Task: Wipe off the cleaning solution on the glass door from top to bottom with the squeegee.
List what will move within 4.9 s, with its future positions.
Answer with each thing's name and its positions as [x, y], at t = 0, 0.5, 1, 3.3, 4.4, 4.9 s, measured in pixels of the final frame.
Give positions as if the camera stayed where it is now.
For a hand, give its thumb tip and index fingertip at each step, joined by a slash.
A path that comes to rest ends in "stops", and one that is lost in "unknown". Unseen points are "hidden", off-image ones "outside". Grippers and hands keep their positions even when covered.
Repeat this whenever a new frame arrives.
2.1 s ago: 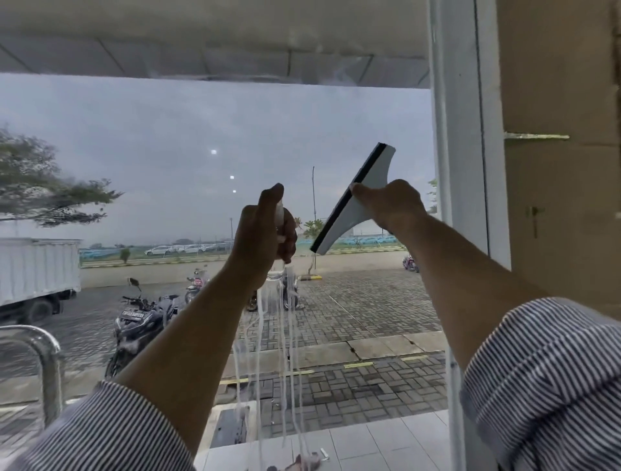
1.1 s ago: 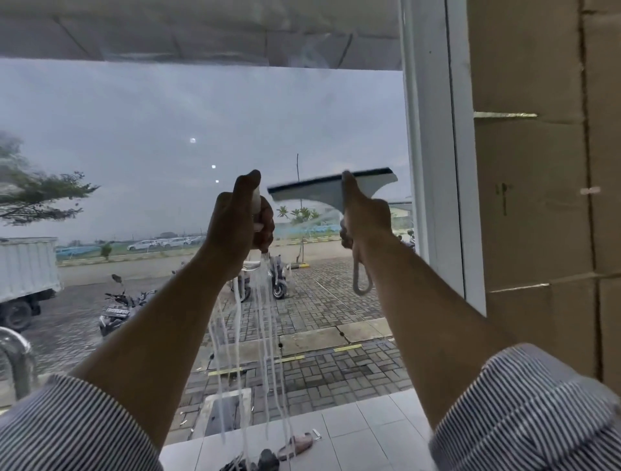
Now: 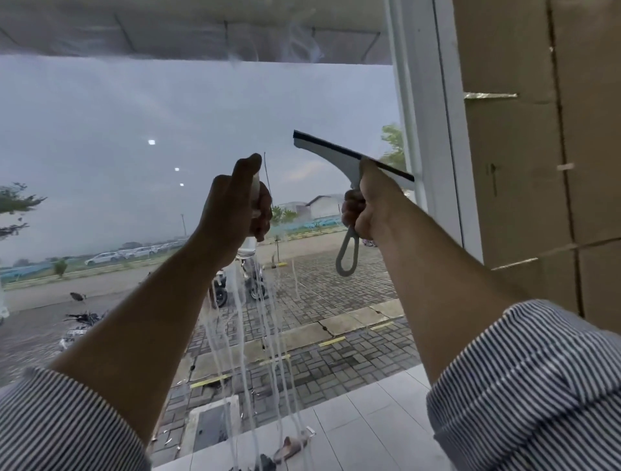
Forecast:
gray squeegee with black blade: [357, 171] [345, 217] [289, 248] [195, 266] [60, 370] [18, 279]
small clear spray bottle: [252, 216] [233, 241] [140, 264] outside outside outside
left hand: [259, 157]/[265, 212] [241, 181]/[247, 238] [146, 195]/[158, 261] outside outside outside
right hand: [358, 161]/[353, 187] [349, 207]/[340, 235] [292, 242]/[280, 270] [191, 266]/[162, 265] [49, 346]/[37, 394] [15, 251]/outside

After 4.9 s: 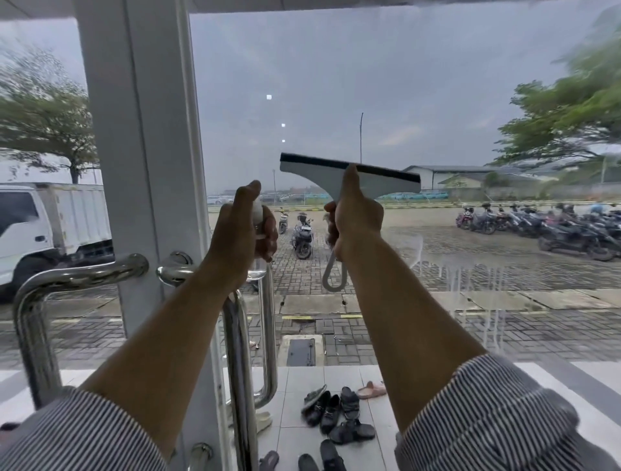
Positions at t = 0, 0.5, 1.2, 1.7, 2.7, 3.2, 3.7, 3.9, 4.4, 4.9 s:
gray squeegee with black blade: [347, 185] [336, 248] [304, 193] [308, 219] [296, 231] [311, 234] [335, 236] [375, 233] [324, 233] [420, 235]
small clear spray bottle: [257, 239] [250, 235] [246, 234] [245, 235] [246, 238] [253, 240] [263, 246] [264, 247] [265, 248] [322, 259]
left hand: [258, 184]/[272, 233] [244, 180]/[263, 229] [236, 180]/[257, 227] [232, 181]/[256, 226] [234, 183]/[257, 230] [247, 186]/[266, 235] [265, 193]/[276, 241] [269, 195]/[279, 242] [272, 195]/[280, 244] [328, 208]/[336, 254]
right hand: [351, 164]/[325, 207] [334, 228]/[324, 256] [289, 175]/[289, 217] [288, 209]/[296, 243] [282, 229]/[309, 237] [291, 235]/[326, 241] [315, 232]/[350, 238] [355, 229]/[397, 239] [303, 225]/[340, 237] [398, 228]/[438, 240]

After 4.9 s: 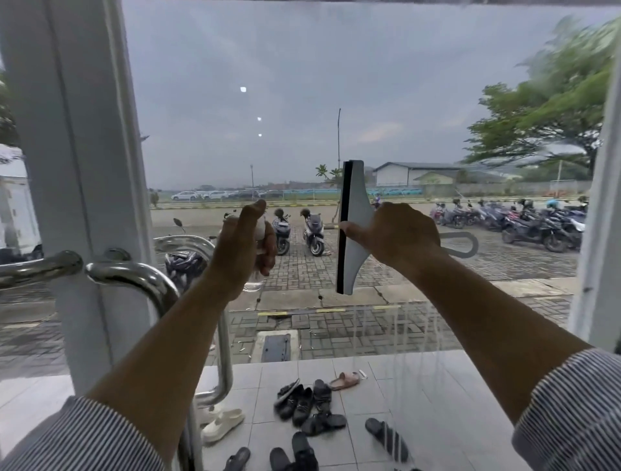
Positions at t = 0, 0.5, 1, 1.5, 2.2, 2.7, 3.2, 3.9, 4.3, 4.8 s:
gray squeegee with black blade: [361, 228] [457, 233] [514, 231] [510, 213] [540, 201] [519, 206] [534, 151] [532, 203] [522, 252] [530, 262]
small clear spray bottle: [258, 253] [368, 252] [433, 247] [458, 235] [475, 233] [452, 215] [460, 217] [467, 222] [477, 242] [475, 253]
left hand: [263, 202]/[273, 247] [371, 203]/[380, 247] [436, 200]/[445, 242] [461, 189]/[470, 230] [482, 187]/[487, 225] [457, 163]/[465, 209] [464, 166]/[475, 213] [472, 175]/[483, 218] [483, 193]/[491, 234] [477, 205]/[487, 248]
right hand: [340, 221]/[378, 233] [435, 228]/[479, 240] [492, 226]/[539, 236] [489, 206]/[529, 220] [534, 179]/[540, 207] [516, 185]/[518, 215] [543, 126]/[521, 168] [537, 187]/[520, 225] [527, 237]/[509, 272] [539, 246]/[515, 276]

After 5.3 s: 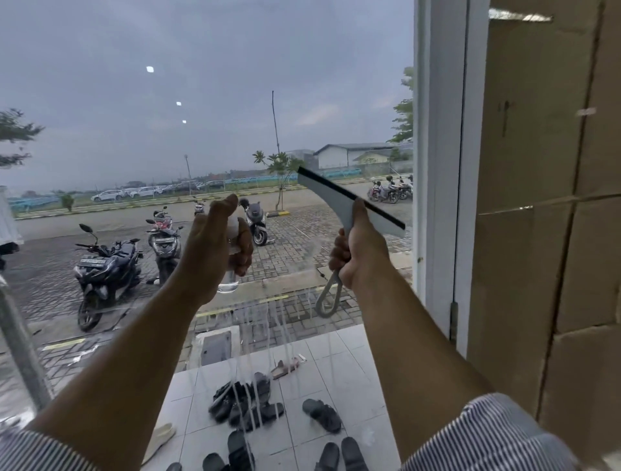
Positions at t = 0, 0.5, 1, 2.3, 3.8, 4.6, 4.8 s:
gray squeegee with black blade: [350, 212] [301, 279] [186, 300] [58, 345] [38, 317] [76, 363] [129, 342]
small clear spray bottle: [231, 253] [157, 275] outside outside outside outside outside
left hand: [236, 199]/[245, 242] [166, 218]/[177, 260] outside/[6, 302] outside outside outside outside
right hand: [353, 199]/[344, 234] [307, 265]/[289, 298] [199, 285]/[163, 321] [60, 326]/[39, 372] outside/[42, 340] [51, 370]/[110, 368] [107, 346]/[160, 348]

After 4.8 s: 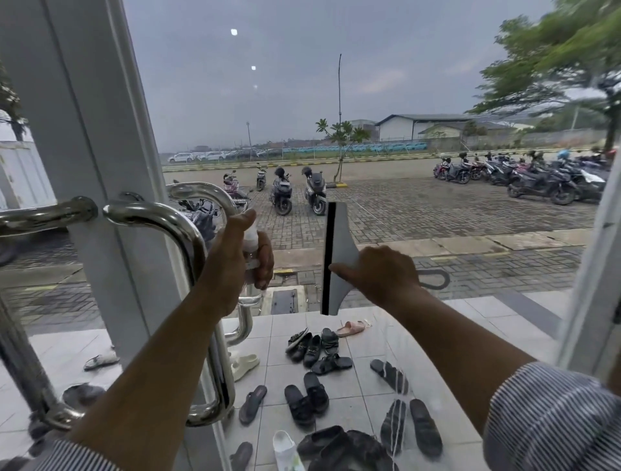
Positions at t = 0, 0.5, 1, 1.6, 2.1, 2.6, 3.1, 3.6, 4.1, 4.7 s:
gray squeegee with black blade: [343, 261] [340, 255] [265, 246] [363, 235] [311, 225] [426, 229] [530, 230] [565, 164] [529, 239] [543, 243]
small clear spray bottle: [250, 263] [251, 258] [227, 256] [230, 250] [235, 249] [346, 250] [475, 241] [501, 237] [506, 239] [507, 268]
left hand: [256, 211]/[263, 260] [255, 206]/[265, 256] [230, 201]/[242, 251] [232, 198]/[244, 240] [236, 197]/[249, 247] [349, 204]/[359, 250] [484, 195]/[484, 242] [509, 191]/[507, 238] [516, 199]/[511, 240] [511, 227]/[511, 269]
right hand: [330, 261]/[364, 270] [325, 258]/[364, 272] [250, 240]/[280, 254] [342, 233]/[374, 243] [293, 223]/[323, 234] [407, 229]/[447, 241] [514, 226]/[541, 244] [564, 143]/[551, 174] [529, 221]/[519, 252] [542, 226]/[530, 252]

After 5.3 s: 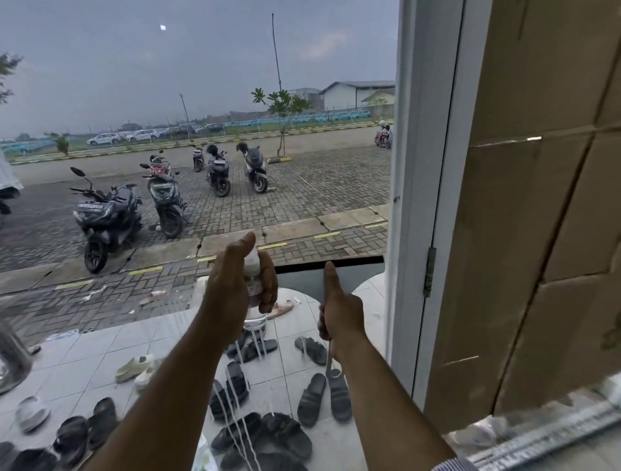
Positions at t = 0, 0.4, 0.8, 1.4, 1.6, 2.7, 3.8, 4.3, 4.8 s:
gray squeegee with black blade: [327, 282] [339, 230] [317, 268] [159, 319] [96, 337] [50, 346] [7, 328] [106, 375] [131, 382]
small clear spray bottle: [253, 286] [237, 306] [179, 327] outside outside outside outside outside [42, 465]
left hand: [254, 235]/[268, 284] [235, 253]/[253, 306] [179, 272]/[195, 328] outside outside outside outside outside [27, 429]/[55, 457]
right hand: [328, 261]/[320, 301] [349, 217]/[329, 253] [329, 261]/[307, 293] [179, 308]/[138, 344] [116, 323]/[73, 367] [50, 327]/[43, 363] outside/[10, 348] [76, 370]/[115, 381] [106, 384]/[133, 390]

